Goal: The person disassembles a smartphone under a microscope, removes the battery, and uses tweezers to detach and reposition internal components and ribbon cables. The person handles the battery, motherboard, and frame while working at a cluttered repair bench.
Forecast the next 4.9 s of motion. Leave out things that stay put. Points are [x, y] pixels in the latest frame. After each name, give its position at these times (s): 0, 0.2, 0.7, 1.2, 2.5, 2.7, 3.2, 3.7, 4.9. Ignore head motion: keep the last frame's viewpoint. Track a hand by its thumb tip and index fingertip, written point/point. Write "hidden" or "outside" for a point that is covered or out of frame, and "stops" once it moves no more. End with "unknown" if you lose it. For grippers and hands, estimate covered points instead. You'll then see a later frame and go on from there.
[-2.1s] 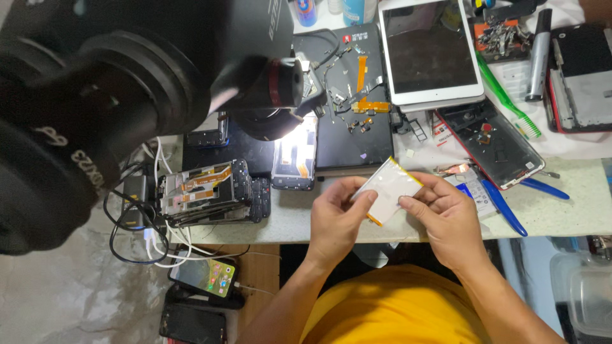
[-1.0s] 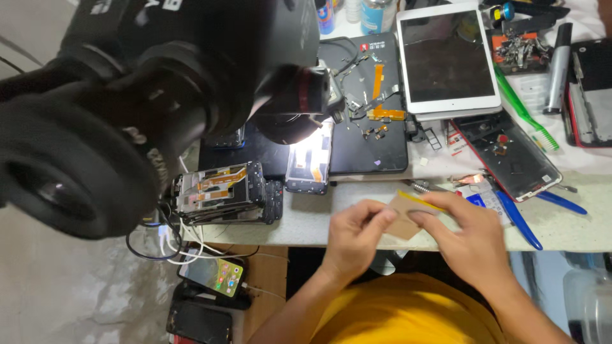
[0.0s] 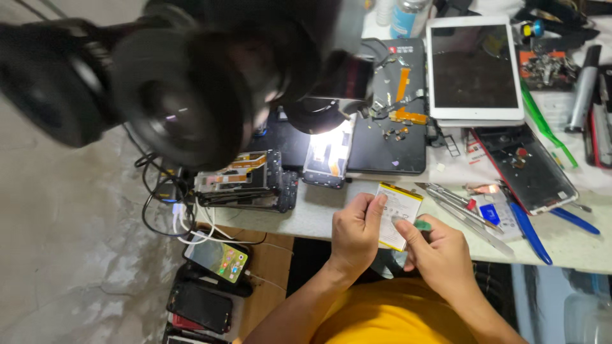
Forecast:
white phone battery with yellow edges: [397, 216] [394, 217] [282, 122] hidden hidden hidden hidden hidden hidden
phone frame with orange ribbon cables: [329, 148] [329, 148] [329, 148] [329, 148] [380, 200] [395, 205] [416, 201] [418, 202] [378, 199]
metal tweezers: [475, 229] [475, 229] [475, 229] [475, 229] [475, 229] [475, 229] [475, 229] [475, 229] [457, 205]
left hand: [382, 197]/[382, 207] [376, 199]/[374, 210] [260, 103]/[261, 96] [276, 86]/[265, 78] [375, 202]/[373, 179] [386, 208]/[389, 184] [418, 217]/[416, 192] [417, 216]/[416, 191] [381, 211]/[368, 181]
right hand: [400, 226]/[405, 242] [397, 232]/[399, 246] [420, 229]/[418, 233] [415, 233]/[415, 236] [407, 237]/[397, 232] [415, 240]/[421, 224] [426, 228]/[426, 219] [426, 232]/[425, 225] [458, 215]/[464, 206]

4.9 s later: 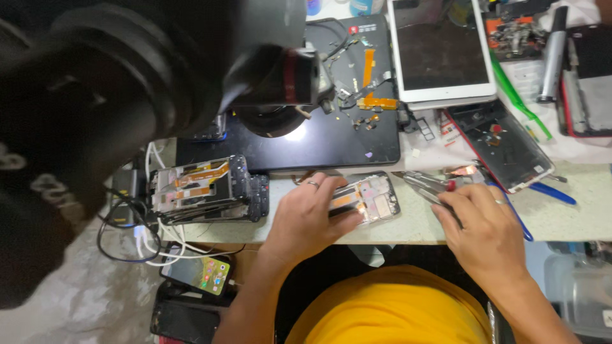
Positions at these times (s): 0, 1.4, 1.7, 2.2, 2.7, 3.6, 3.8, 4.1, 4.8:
metal tweezers: [435, 200] [414, 211] [405, 203] [408, 211] stops
left hand: [357, 216]/[341, 185] [366, 233]/[366, 197] stops
right hand: [437, 210]/[442, 199] [423, 223]/[425, 205] [419, 222]/[416, 204] [413, 223]/[416, 208] [415, 221]/[425, 212] stops

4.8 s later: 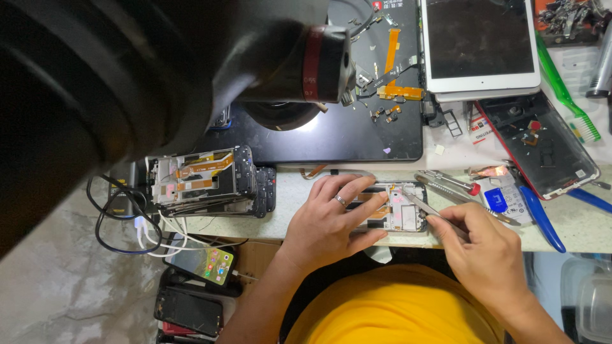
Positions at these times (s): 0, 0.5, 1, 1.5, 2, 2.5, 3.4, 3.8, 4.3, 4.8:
phone frame with orange ribbon cables: [380, 207] [381, 207] [380, 207] [381, 207] [379, 206] [377, 208] [373, 199] [380, 202] [377, 196] [380, 195]
metal tweezers: [435, 214] [431, 209] [434, 214] [432, 211] [451, 212] [453, 212] [455, 213] [495, 189] [450, 208] [431, 212]
long metal craft knife: [468, 201] [468, 201] [468, 201] [468, 201] [459, 200] [447, 214] [454, 202] [496, 190] stops
left hand: [384, 234]/[385, 198] [384, 234]/[385, 196] [384, 235]/[385, 197] [383, 235]/[387, 198] [383, 235]/[384, 183] [375, 240]/[377, 181] [367, 202]/[373, 191] [370, 204]/[372, 199] [367, 197]/[368, 187] [372, 201]/[373, 191]
right hand: [434, 220]/[446, 215] [436, 216]/[447, 214] [433, 220]/[447, 217] [436, 219]/[445, 214] [449, 216]/[457, 210] [442, 218]/[449, 208] [455, 214]/[462, 200] [502, 197]/[503, 188] [451, 215]/[466, 203] [436, 225]/[445, 219]

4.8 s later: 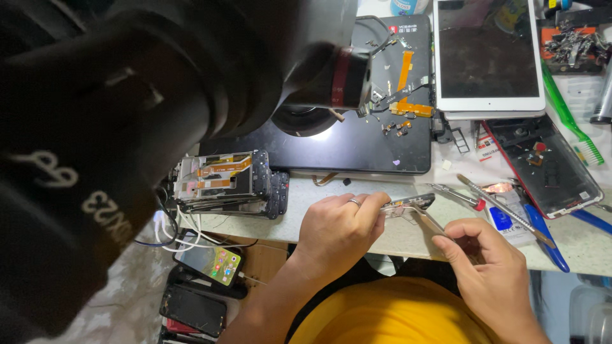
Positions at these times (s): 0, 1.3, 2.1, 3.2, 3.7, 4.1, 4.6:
metal tweezers: [436, 227] [436, 230] [447, 159] [440, 130] [404, 111] [441, 105] [478, 194]
small flex connector piece: [399, 209] [406, 215] [410, 145] [408, 114] hidden hidden hidden
left hand: [379, 213]/[381, 203] [378, 213]/[380, 203] [380, 214]/[382, 204] [378, 213]/[382, 205] [380, 214]/[382, 204] [379, 209]/[383, 199] [389, 206]/[391, 193]
right hand: [441, 241]/[450, 235] [445, 243]/[449, 235] [453, 170]/[461, 160] [429, 138]/[435, 125] [407, 116]/[407, 111] [422, 114]/[436, 110] [481, 209]/[486, 194]

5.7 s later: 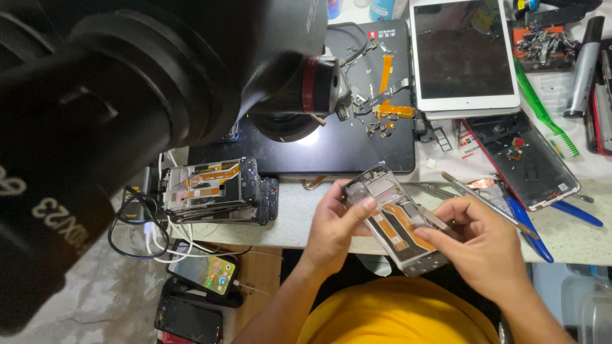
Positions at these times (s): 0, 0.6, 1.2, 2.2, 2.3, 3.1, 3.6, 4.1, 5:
phone frame with orange ribbon cables: [396, 219] [395, 221] [398, 222] [395, 221] [394, 221] [399, 232] stops
metal tweezers: [442, 225] [404, 193] [451, 199] [413, 225] [416, 226] [440, 207] [438, 209] stops
left hand: [371, 203]/[368, 186] [374, 204]/[371, 188] [373, 207]/[372, 188] [374, 206]/[371, 182] [375, 206]/[371, 182] [378, 209]/[375, 180] stops
right hand: [423, 231]/[433, 217] [388, 206]/[395, 181] [438, 201]/[449, 185] [422, 237]/[424, 229] [420, 232]/[421, 222] [446, 227]/[432, 209] [448, 237]/[435, 214] [447, 234]/[435, 219] [444, 227]/[435, 218]

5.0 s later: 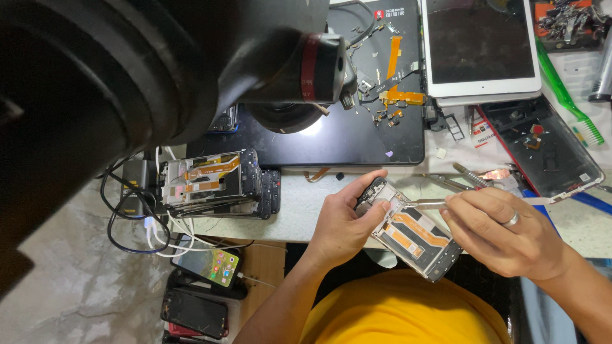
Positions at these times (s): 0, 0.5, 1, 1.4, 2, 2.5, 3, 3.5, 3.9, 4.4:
phone frame with orange ribbon cables: [409, 228] [408, 231] [407, 231] [407, 230] [407, 225] [409, 221] [411, 206] [415, 207] stops
metal tweezers: [449, 204] [450, 201] [448, 201] [440, 204] [450, 213] [462, 211] [458, 211] [453, 215] stops
left hand: [387, 203]/[387, 174] [387, 207]/[388, 178] [386, 208]/[387, 179] [386, 205]/[387, 179] [387, 208]/[390, 184] [380, 207]/[382, 187] [374, 207]/[369, 197] [381, 206]/[376, 196] [384, 210]/[392, 200] [395, 210]/[394, 200]
right hand: [458, 219]/[449, 210] [460, 221]/[454, 211] [461, 219]/[452, 206] [457, 215]/[446, 202] [449, 217]/[452, 204] [461, 217]/[469, 203] [469, 218]/[481, 213] [467, 228]/[473, 218] stops

